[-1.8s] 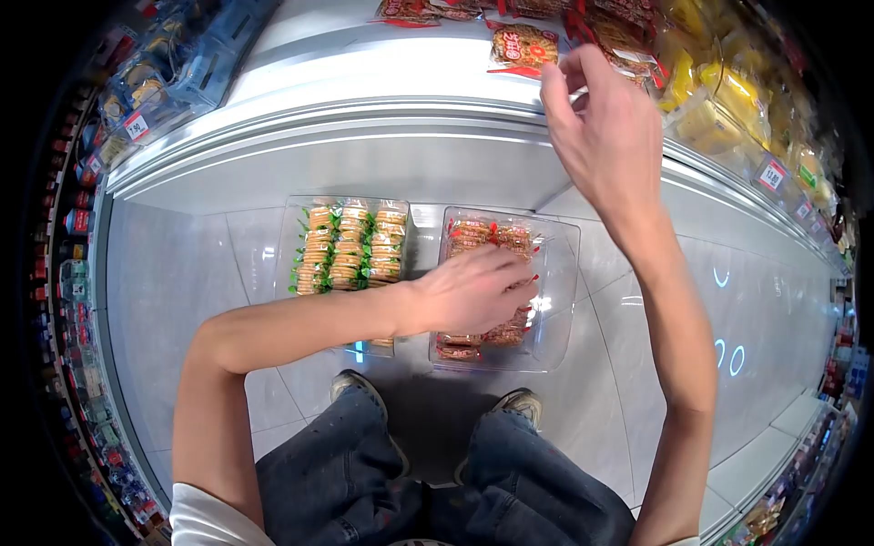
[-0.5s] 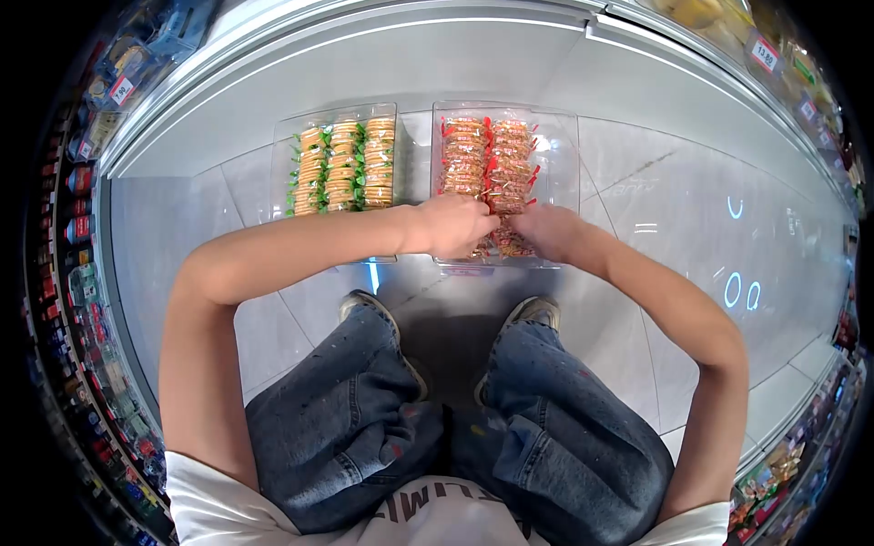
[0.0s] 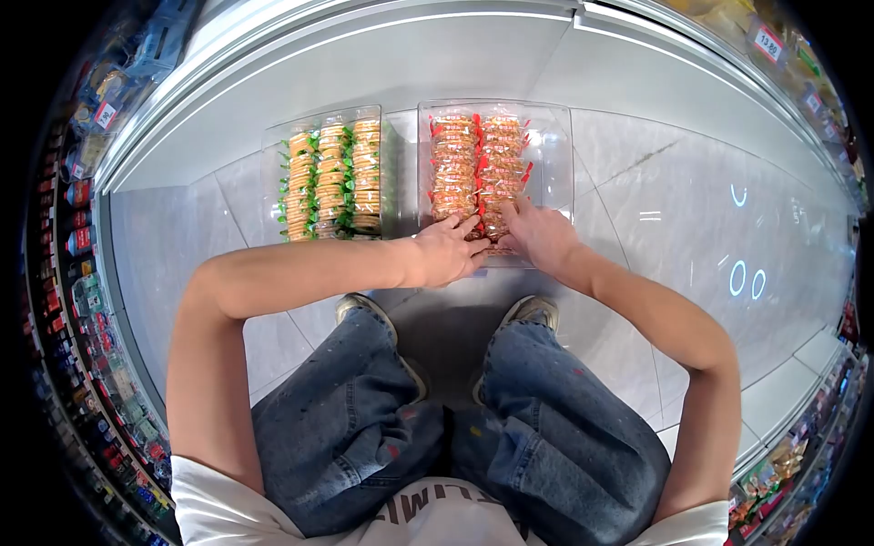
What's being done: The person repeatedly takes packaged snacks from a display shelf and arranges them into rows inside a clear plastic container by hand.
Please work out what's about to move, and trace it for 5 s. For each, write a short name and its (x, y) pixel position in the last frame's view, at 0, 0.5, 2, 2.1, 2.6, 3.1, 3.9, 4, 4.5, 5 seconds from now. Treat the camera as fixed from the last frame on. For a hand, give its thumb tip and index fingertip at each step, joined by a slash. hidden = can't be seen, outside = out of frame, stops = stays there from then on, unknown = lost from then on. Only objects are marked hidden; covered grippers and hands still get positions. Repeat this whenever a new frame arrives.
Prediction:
red-edged sesame cracker packet: hidden hidden outside outside (522, 128) (503, 171) (496, 182) hidden hidden hidden
left hand: (456, 267)/(486, 251) (441, 256)/(464, 233) outside outside (490, 166)/(489, 151) (482, 226)/(493, 207) (458, 152)/(472, 138) (461, 128)/(475, 114) outside outside
right hand: (512, 244)/(510, 215) (516, 248)/(495, 227) unknown

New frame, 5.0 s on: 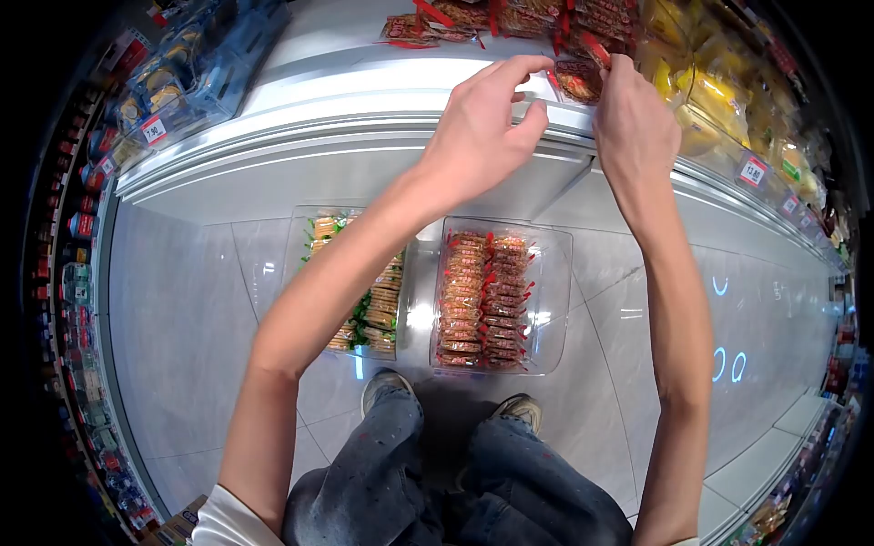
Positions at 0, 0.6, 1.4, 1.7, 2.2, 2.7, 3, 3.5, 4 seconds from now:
red-edged sesame cracker packet: (584, 68) (537, 226) (465, 312) (455, 316) (454, 312) hidden hidden hidden hidden
red-edged sesame cracker packet: hidden (581, 83) (581, 83) (581, 83) (581, 83) (581, 83) (581, 83) (581, 83) (563, 72)
left hand: (546, 101)/(546, 69) (515, 215)/(520, 191) (450, 373)/(464, 344) (447, 378)/(463, 351) (449, 377)/(465, 349) (459, 354)/(479, 333) (459, 356)/(478, 336) (457, 364)/(470, 350) (522, 183)/(528, 160)
right hand: (607, 87)/(615, 82) (545, 227)/(550, 201) (482, 316)/(472, 301) (464, 332)/(460, 322) (462, 324)/(464, 319) (520, 334)/(515, 296) (520, 345)/(511, 313) (511, 367)/(503, 338) (548, 83)/(598, 62)

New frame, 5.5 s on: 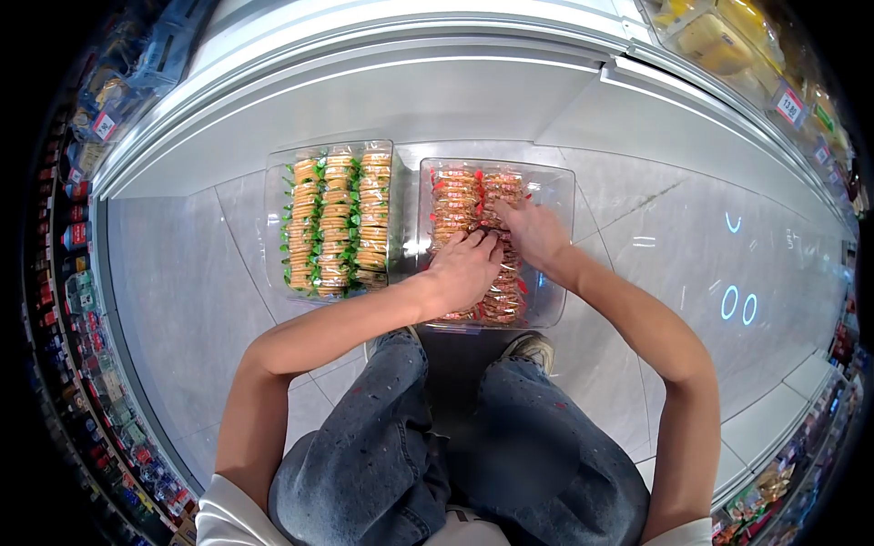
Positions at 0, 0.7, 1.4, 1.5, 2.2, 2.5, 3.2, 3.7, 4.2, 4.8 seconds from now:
red-edged sesame cracker packet: hidden hidden hidden hidden hidden outside (548, 217) (535, 208) stops
left hand: (484, 272)/(497, 243) (482, 272)/(498, 238) (483, 46)/outside outside outside outside (493, 193)/(494, 183) (487, 183)/(490, 174) (508, 137)/(533, 121) (465, 76)/(503, 76)
right hand: (516, 231)/(505, 213) (501, 223)/(503, 219) (578, 60)/(578, 39) outside unknown

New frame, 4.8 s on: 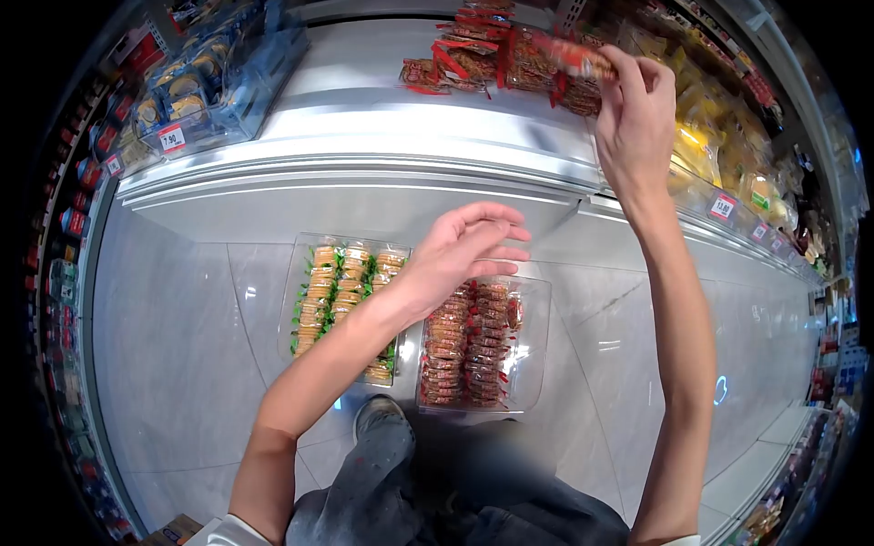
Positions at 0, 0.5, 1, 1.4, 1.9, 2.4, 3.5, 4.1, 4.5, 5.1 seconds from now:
red-edged sesame cracker packet: (576, 57) (541, 270) (523, 307) (506, 304) (517, 308) stops
red-edged sesame cracker packet: hidden hidden hidden hidden (595, 54) (593, 75) (511, 346) (507, 346) hidden hidden
red-edged sesame cracker packet: hidden hidden hidden hidden hidden hidden hidden hidden (591, 76) (564, 124)
left hand: (503, 222)/(521, 221) (535, 262)/(534, 244) (509, 347)/(518, 327) (502, 346)/(510, 328) (548, 130)/(567, 76) (545, 100)/(531, 71) (507, 309)/(512, 295) (508, 301)/(514, 290) (548, 158)/(542, 111) (515, 123)/(527, 122)
right hand: (609, 88)/(603, 56) (568, 291)/(546, 282) (534, 315)/(534, 312) (515, 324)/(514, 306) (575, 50)/(611, 37) (587, 95)/(578, 57) (515, 356)/(518, 350) (504, 349)/(510, 331) (584, 97)/(606, 94) (551, 140)/(573, 87)

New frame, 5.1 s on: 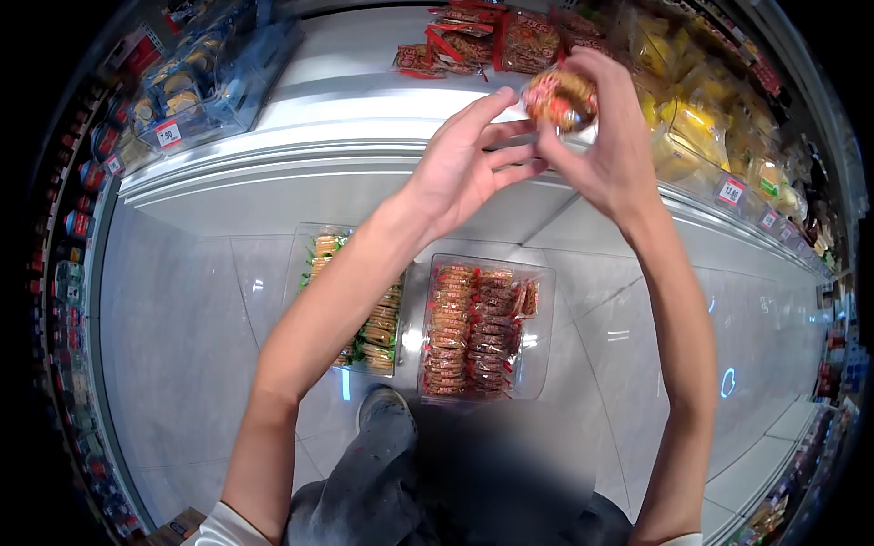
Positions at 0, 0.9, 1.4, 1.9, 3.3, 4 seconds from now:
red-edged sesame cracker packet: (560, 100) (516, 331) stops
red-edged sesame cracker packet: hidden hidden (590, 61) (576, 62) (509, 376) (521, 352)
left hand: (508, 101)/(523, 101) (491, 362)/(504, 348) (511, 322)/(521, 307) (513, 159)/(525, 141) (518, 321)/(522, 310) (498, 194)/(505, 183)
right hand: (547, 118)/(567, 61) (516, 344)/(519, 324) (536, 295)/(540, 289) (589, 85)/(599, 57) (512, 381)/(509, 370) (534, 102)/(578, 99)

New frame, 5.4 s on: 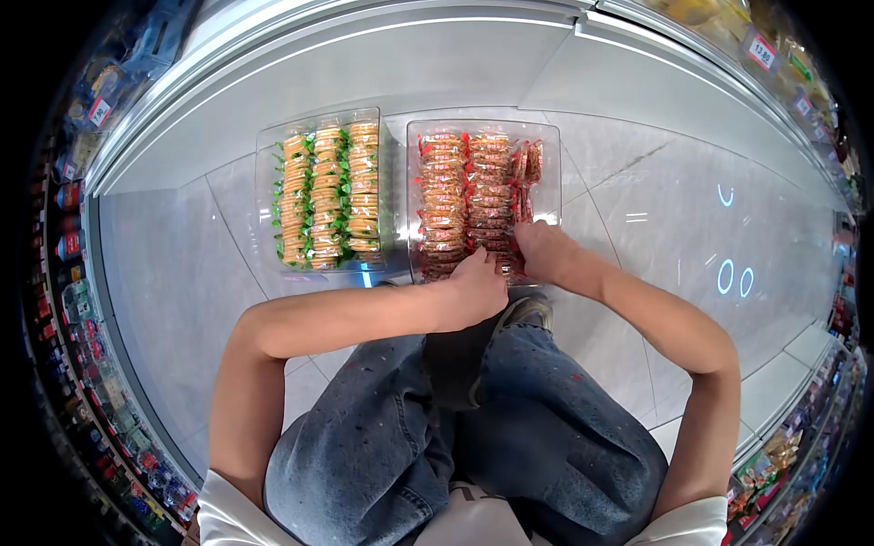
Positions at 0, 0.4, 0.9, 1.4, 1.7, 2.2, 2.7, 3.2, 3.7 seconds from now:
red-edged sesame cracker packet: hidden hidden hidden outside outside outside (575, 114) (538, 162) (525, 154)
left hand: (479, 301)/(491, 277) (480, 295)/(484, 281) (473, 282)/(478, 264) (483, 146)/(496, 123) outside outside (550, 111)/(555, 107) (499, 192)/(525, 171) (489, 195)/(515, 175)
right hand: (529, 259)/(528, 247) (517, 269)/(518, 256) (529, 229)/(534, 228) outside outside outside (590, 131)/(617, 122) (543, 168)/(540, 163) (531, 166)/(528, 149)

